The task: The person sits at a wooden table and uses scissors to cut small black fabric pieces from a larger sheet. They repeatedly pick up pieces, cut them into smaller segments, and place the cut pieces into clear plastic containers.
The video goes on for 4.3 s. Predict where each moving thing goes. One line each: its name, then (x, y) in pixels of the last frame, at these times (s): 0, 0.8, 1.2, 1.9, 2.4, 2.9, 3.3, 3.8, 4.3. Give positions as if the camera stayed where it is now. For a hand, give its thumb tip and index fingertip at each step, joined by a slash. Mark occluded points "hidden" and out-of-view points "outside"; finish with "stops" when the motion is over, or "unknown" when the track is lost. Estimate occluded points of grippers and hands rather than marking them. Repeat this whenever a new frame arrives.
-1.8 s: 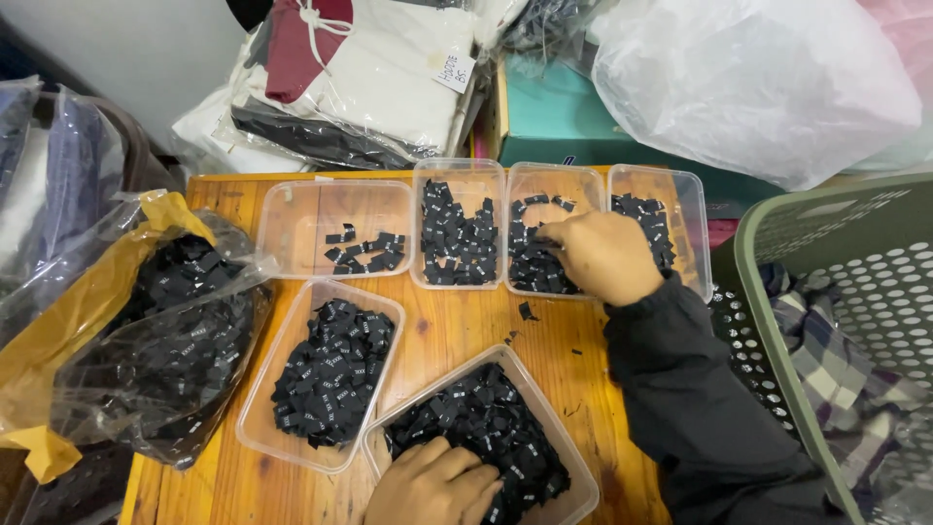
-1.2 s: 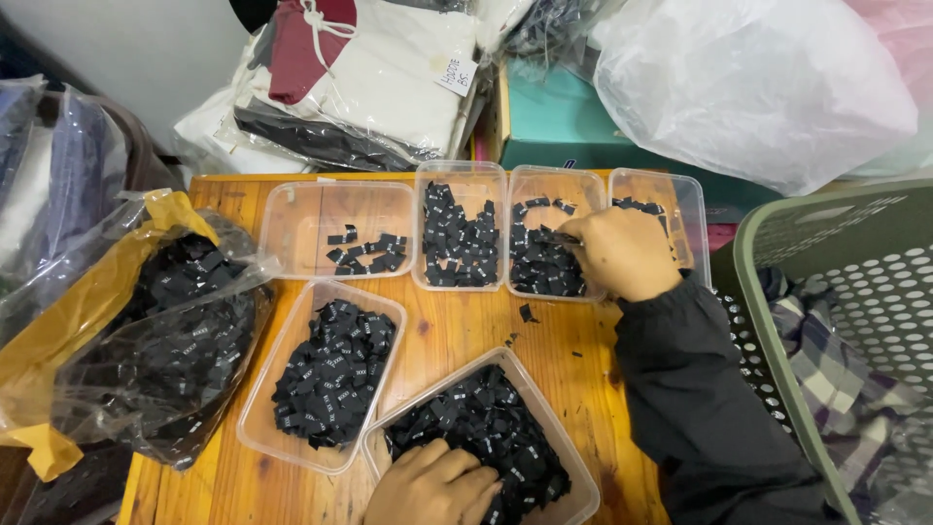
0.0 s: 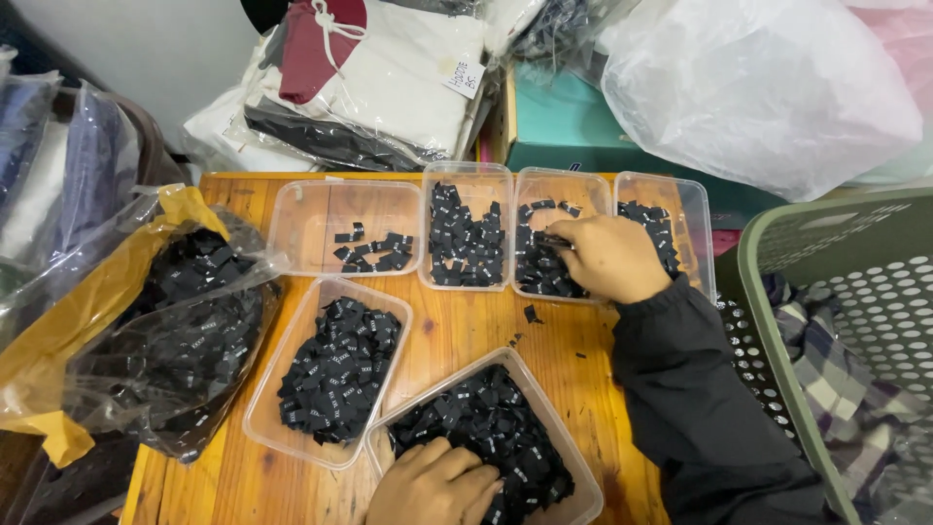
black thread snips: hidden hidden hidden hidden (613, 213) (656, 206) (587, 397) (564, 452) (557, 436)
large clear tub of black fabric labels: (488, 445) (488, 445) (488, 445) (488, 445) (488, 445) (485, 448) (497, 494) (509, 522) (512, 510)
left hand: (501, 480)/(495, 474) (500, 480)/(494, 474) (498, 480)/(492, 474) (496, 482)/(492, 476) (492, 479)/(491, 470) (496, 481)/(492, 480) (507, 473)/(506, 466) (507, 488)/(519, 475) (496, 479)/(488, 437)
right hand: (563, 248)/(555, 242) (552, 283)/(556, 241) (571, 245)/(575, 244) (556, 250)/(574, 255) (585, 205)/(582, 205) (630, 193)/(613, 185) (548, 397)/(536, 392) (534, 461)/(516, 456) (530, 441)/(528, 432)

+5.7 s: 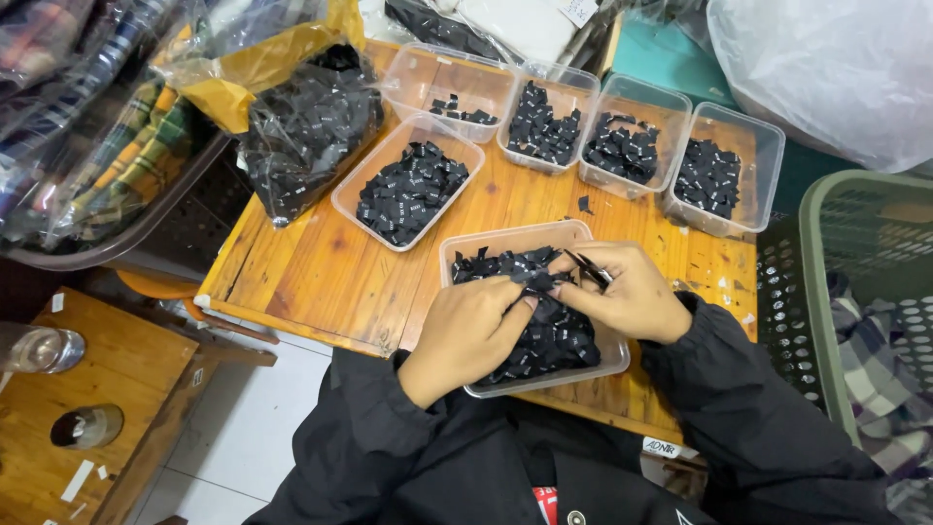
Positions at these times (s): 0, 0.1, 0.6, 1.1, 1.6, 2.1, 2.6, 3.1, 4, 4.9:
black thread snips: (590, 270) (589, 268) (587, 269) (586, 271) (596, 258) (600, 254) (595, 262) (595, 261) (586, 274) (587, 273)
left hand: (529, 298)/(507, 322) (530, 297)/(509, 325) (535, 311)/(531, 277) (525, 295)/(522, 306) (521, 292)/(523, 291) (525, 286)/(522, 293) (529, 292)/(525, 293) (518, 281)/(519, 292) (536, 286)/(541, 282) (535, 286)/(542, 284)
right hand: (549, 287)/(547, 275) (550, 285)/(547, 279) (553, 273)/(554, 286) (562, 272)/(560, 284) (556, 268)/(545, 260) (554, 279)/(551, 258) stops

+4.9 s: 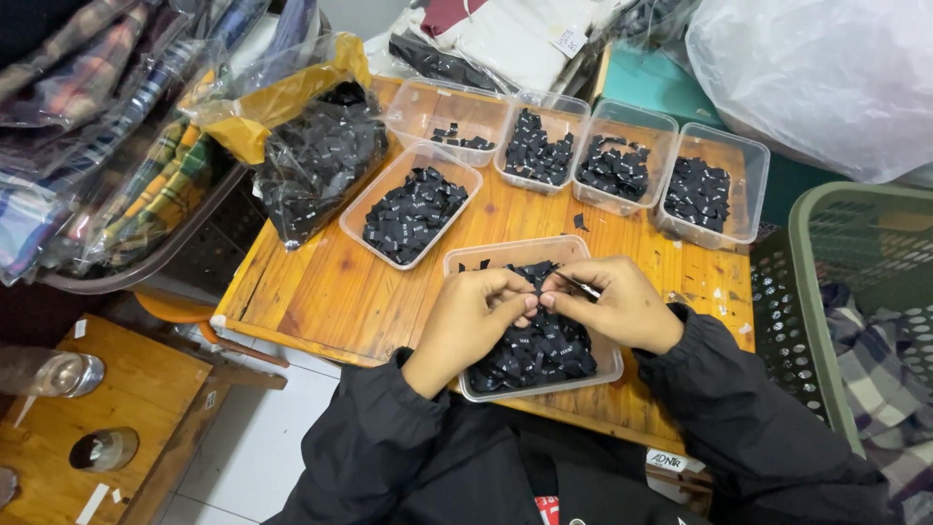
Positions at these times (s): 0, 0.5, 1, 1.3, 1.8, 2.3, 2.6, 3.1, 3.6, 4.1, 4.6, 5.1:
black thread snips: (579, 286) (589, 275) (563, 298) (560, 298) stops
small black fabric label strip: (536, 295) (539, 275) (536, 277) (537, 278) (537, 279) stops
left hand: (530, 300)/(537, 298) (535, 280)/(539, 283) (525, 280)/(527, 279) (528, 280)/(529, 282) (529, 283)/(530, 284) stops
right hand: (545, 299)/(543, 295) (604, 241)/(555, 274) (560, 276)/(549, 313) (559, 275)/(554, 315) (556, 277)/(559, 315) (557, 278)/(561, 315) stops

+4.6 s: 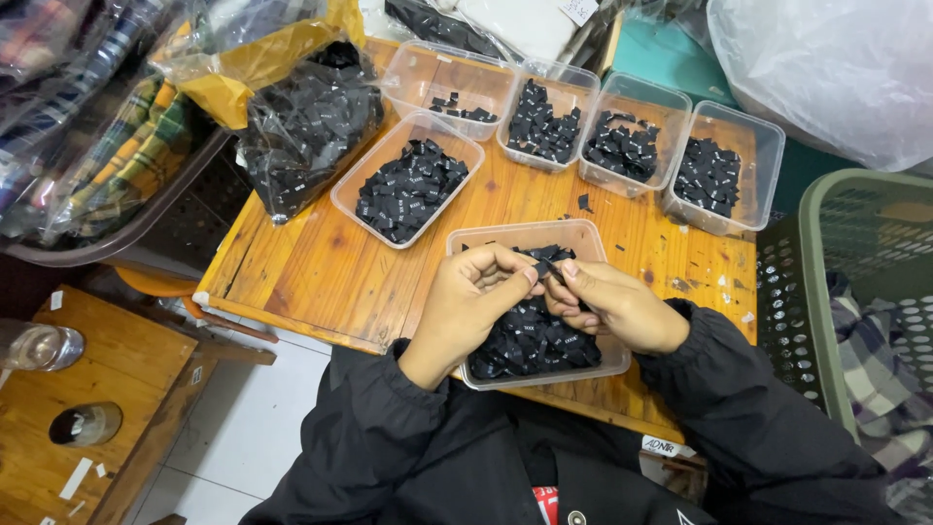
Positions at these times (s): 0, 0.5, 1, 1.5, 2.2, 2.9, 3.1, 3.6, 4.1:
black thread snips: (561, 280) (559, 280) (560, 279) (572, 274) (586, 253) (574, 259) (577, 254) (571, 271) (580, 257)
right hand: (563, 260)/(569, 305) (563, 260)/(572, 304) (561, 257)/(569, 305) (570, 248)/(573, 295) (561, 260)/(554, 263) (553, 270)/(548, 272) (558, 262)/(551, 267) (534, 306)/(533, 286) (550, 278)/(543, 272)

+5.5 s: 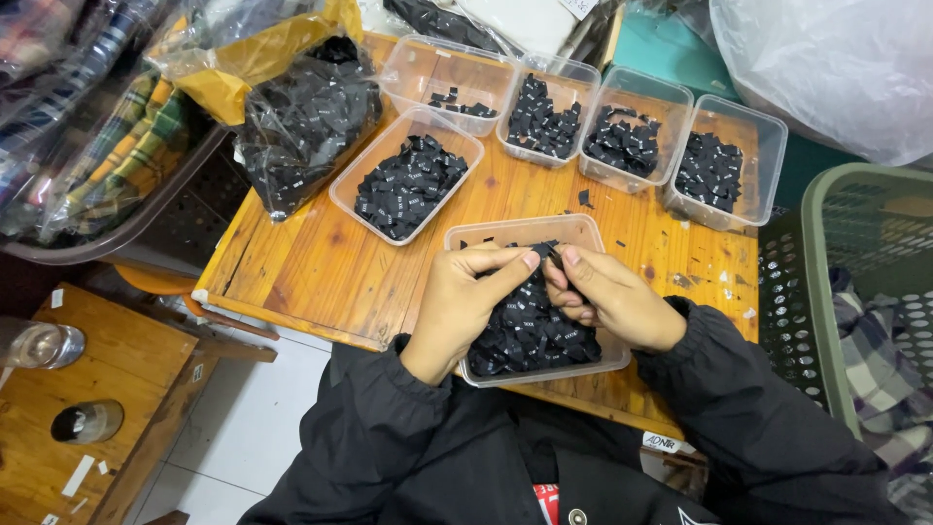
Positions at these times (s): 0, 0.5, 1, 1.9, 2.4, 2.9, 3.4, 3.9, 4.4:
black thread snips: (563, 267) (568, 264) (583, 246) (599, 246) (767, 200) (619, 264) (638, 242) (727, 156) (690, 170)
small black fabric label strip: (541, 254) (540, 255) (539, 260) (531, 253) (524, 260) (558, 276) (575, 246) (671, 144) hidden
left hand: (541, 255)/(543, 241) (540, 258)/(545, 245) (520, 248)/(527, 279) (520, 256)/(520, 251) (519, 261)/(519, 257) (540, 284)/(546, 281) (537, 277)/(546, 271) (504, 258)/(535, 235) (495, 248)/(522, 222)
right hand: (566, 246)/(554, 286) (573, 240)/(556, 280) (557, 258)/(551, 259) (595, 234)/(567, 249) (751, 182)/(729, 184) (574, 270)/(570, 271) (593, 247)/(586, 248) (695, 153)/(693, 147) (659, 165)/(653, 151)

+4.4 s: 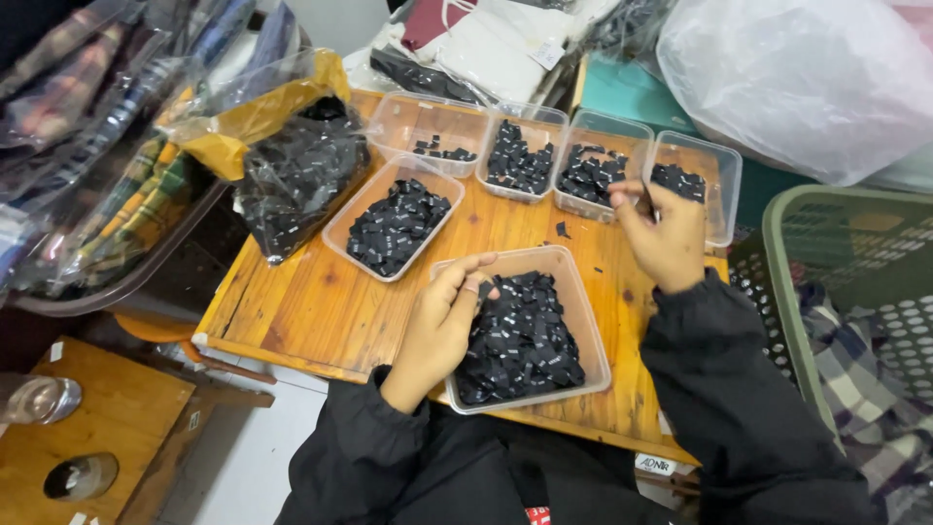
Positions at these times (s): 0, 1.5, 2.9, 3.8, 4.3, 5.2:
black thread snips: (647, 201) (552, 281) (533, 298) stops
small black fabric label strip: (485, 289) (510, 287) stops
left hand: (472, 280)/(495, 256) (517, 293)/(524, 293) (510, 295)/(528, 303) (509, 297)/(527, 303) (513, 299)/(525, 316) (513, 303)/(526, 317)
right hand: (620, 198)/(613, 187) (563, 251)/(526, 281) (529, 277)/(537, 317) stops

